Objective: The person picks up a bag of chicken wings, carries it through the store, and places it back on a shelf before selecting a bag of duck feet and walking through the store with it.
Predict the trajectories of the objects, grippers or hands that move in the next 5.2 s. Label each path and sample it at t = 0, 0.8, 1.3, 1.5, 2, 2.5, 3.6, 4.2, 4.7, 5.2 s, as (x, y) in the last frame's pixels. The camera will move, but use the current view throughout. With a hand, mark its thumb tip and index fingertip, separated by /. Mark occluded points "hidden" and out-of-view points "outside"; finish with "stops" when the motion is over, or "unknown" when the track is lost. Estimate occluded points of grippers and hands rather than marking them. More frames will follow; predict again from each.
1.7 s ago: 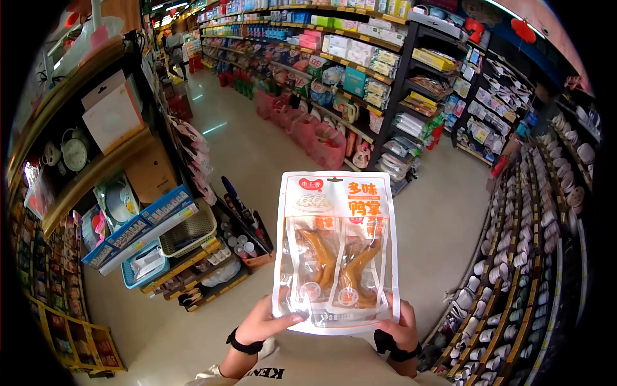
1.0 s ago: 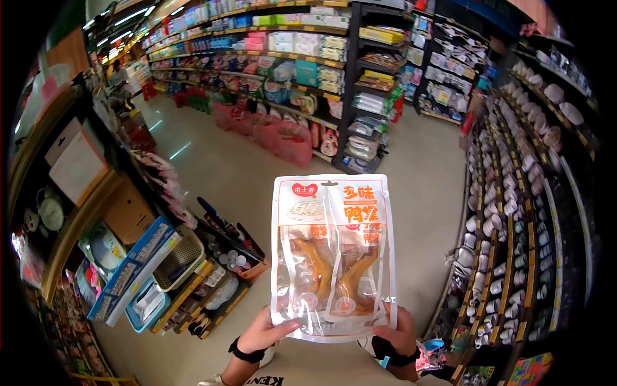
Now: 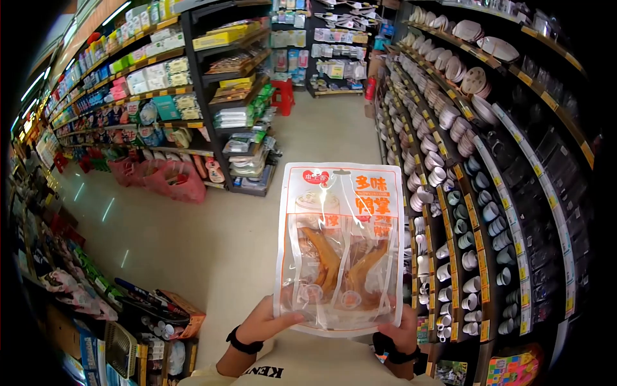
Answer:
white and orange bag of duck feet: (340, 248) (367, 125) (374, 100) (383, 89) (374, 87) (329, 76) (288, 112) (289, 200) (260, 270) (169, 263)
left hand: (301, 317)/(305, 286) (338, 155)/(341, 147) (359, 123)/(356, 116) (375, 106)/(370, 104) (371, 103)/(366, 99) (335, 97)/(327, 92) (337, 121)/(310, 131) (358, 202)/(341, 233) (339, 251)/(320, 294) (260, 254)/(222, 296)
right hand: (379, 327)/(377, 297) (389, 170)/(389, 159) (399, 129)/(396, 122) (408, 116)/(403, 110) (401, 107)/(396, 105) (363, 92)/(355, 91) (330, 104)/(313, 108) (329, 140)/(301, 159) (300, 176)/(284, 216) (230, 210)/(207, 223)

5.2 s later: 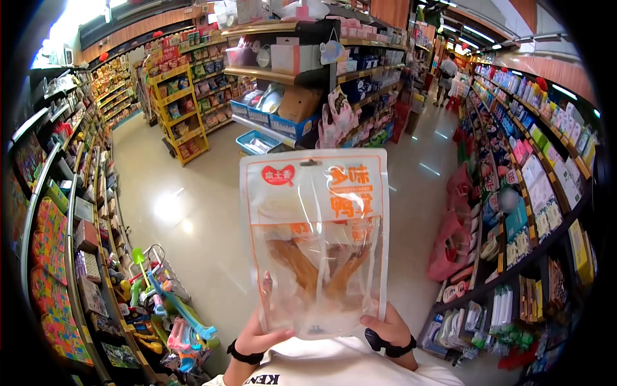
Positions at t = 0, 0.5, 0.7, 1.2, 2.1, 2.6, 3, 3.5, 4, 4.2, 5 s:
white and orange bag of duck feet: (317, 241) (294, 203) (254, 187) (177, 160) (156, 128) (160, 115) (143, 123) (140, 112) (130, 113) (123, 112) (115, 106)
left hand: (293, 332)/(271, 280) (293, 266)/(263, 224) (255, 242)/(235, 206) (169, 201)/(168, 187) (155, 146)/(146, 143) (149, 134)/(146, 127) (133, 136)/(133, 131) (135, 131)/(137, 129) (126, 124)/(121, 123) (120, 125)/(115, 124) (114, 113)/(110, 112)
right hand: (360, 318)/(358, 290) (327, 253)/(323, 240) (284, 232)/(283, 224) (196, 184)/(200, 177) (176, 133)/(174, 134) (164, 127)/(174, 121) (151, 134)/(154, 131) (147, 113)/(152, 106) (137, 114)/(141, 109) (128, 112)/(132, 106) (121, 107)/(123, 102)

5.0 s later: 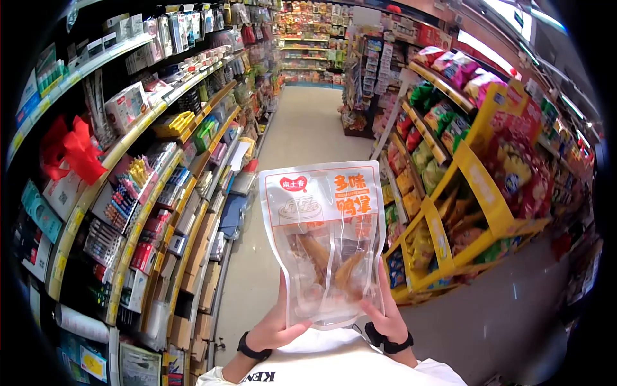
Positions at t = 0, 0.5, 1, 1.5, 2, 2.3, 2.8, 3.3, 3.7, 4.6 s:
white and orange bag of duck feet: (325, 243) (312, 145) (283, 101) (305, 74) (307, 70) (302, 61) (304, 60) (316, 52) (315, 48) (324, 44)
left hand: (308, 322)/(281, 268) (296, 193)/(276, 158) (274, 123)/(265, 114) (295, 94)/(288, 85) (299, 78)/(295, 74) (293, 70)/(289, 66) (297, 65)/(294, 62) (308, 56)/(306, 55) (308, 51)/(307, 49) (318, 46)/(317, 45)
right hand: (362, 300)/(381, 259) (331, 191)/(346, 163) (310, 108)/(306, 112) (321, 79)/(320, 81) (316, 77)/(320, 75) (311, 66)/(313, 62) (314, 66)/(315, 62) (319, 56)/(323, 57) (318, 52)/(320, 53) (329, 48)/(329, 48)

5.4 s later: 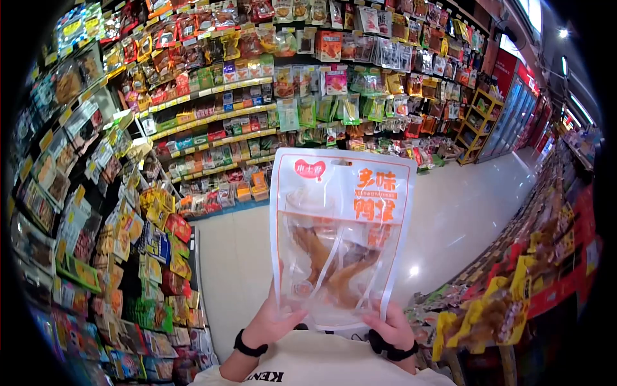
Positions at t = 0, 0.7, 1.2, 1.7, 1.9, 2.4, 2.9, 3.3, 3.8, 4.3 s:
white and orange bag of duck feet: (338, 237) (358, 120) (372, 101) (362, 72) (361, 75) (386, 68) (428, 84) (448, 93) (467, 102) (487, 107)
left hand: (303, 312)/(277, 263) (340, 153)/(328, 128) (354, 116)/(350, 106) (344, 85)/(344, 80) (346, 84)/(346, 80) (373, 76)/(372, 74) (410, 85)/(412, 85) (432, 92)/(435, 93) (455, 99)/(457, 102) (478, 107)/(478, 107)
right hand: (364, 317)/(362, 294) (382, 156)/(378, 147) (389, 120)/(389, 116) (373, 88)/(375, 85) (372, 87)/(373, 85) (396, 80)/(396, 78) (427, 93)/(431, 93) (444, 99)/(449, 100) (466, 107)/(469, 108) (489, 112)/(490, 113)

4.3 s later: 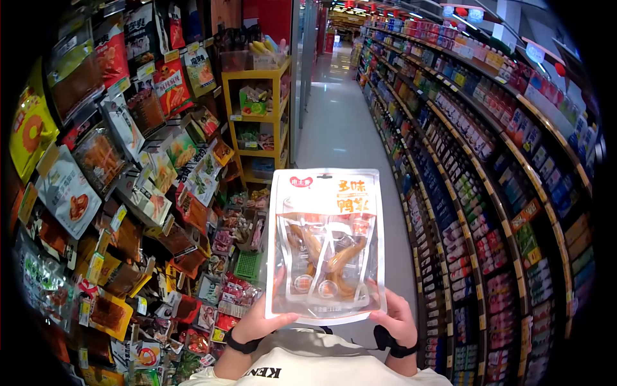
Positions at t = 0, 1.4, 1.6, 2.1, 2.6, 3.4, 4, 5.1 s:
white and orange bag of duck feet: (326, 245) (322, 100) (325, 94) (318, 82) (312, 78) (345, 67) (348, 58) (350, 52)
left hand: (296, 317)/(282, 270) (318, 113)/(309, 105) (323, 105)/(313, 99) (316, 91)/(307, 86) (309, 86)/(303, 81) (340, 73)/(335, 73) (341, 62)/(340, 60) (347, 55)/(345, 54)
right hand: (370, 313)/(368, 283) (346, 113)/(343, 107) (348, 105)/(344, 100) (337, 90)/(334, 87) (330, 86)/(328, 84) (359, 75)/(357, 74) (357, 63)/(356, 62) (359, 51)/(356, 54)

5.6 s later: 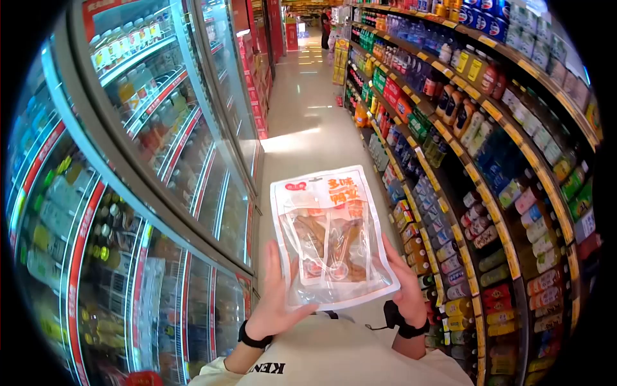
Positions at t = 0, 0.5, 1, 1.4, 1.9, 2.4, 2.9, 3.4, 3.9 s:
white and orange bag of duck feet: (331, 238) (321, 142) (323, 96) (303, 67) (298, 59) (297, 48) (283, 42) (275, 44) (272, 40)
left hand: (317, 304)/(297, 254) (317, 183)/(303, 153) (324, 117)/(310, 102) (302, 82)/(293, 70) (297, 69)/(291, 63) (297, 54)/(293, 54) (280, 48)/(277, 46) (274, 47)/(270, 47) (273, 42)/(268, 43)
right hand: (393, 291)/(376, 256) (362, 144)/(349, 147) (348, 108)/(343, 100) (323, 77)/(321, 72) (316, 65)/(313, 63) (314, 51)/(312, 51) (295, 45)/(294, 43) (286, 45)/(285, 44) (283, 39)/(280, 39)

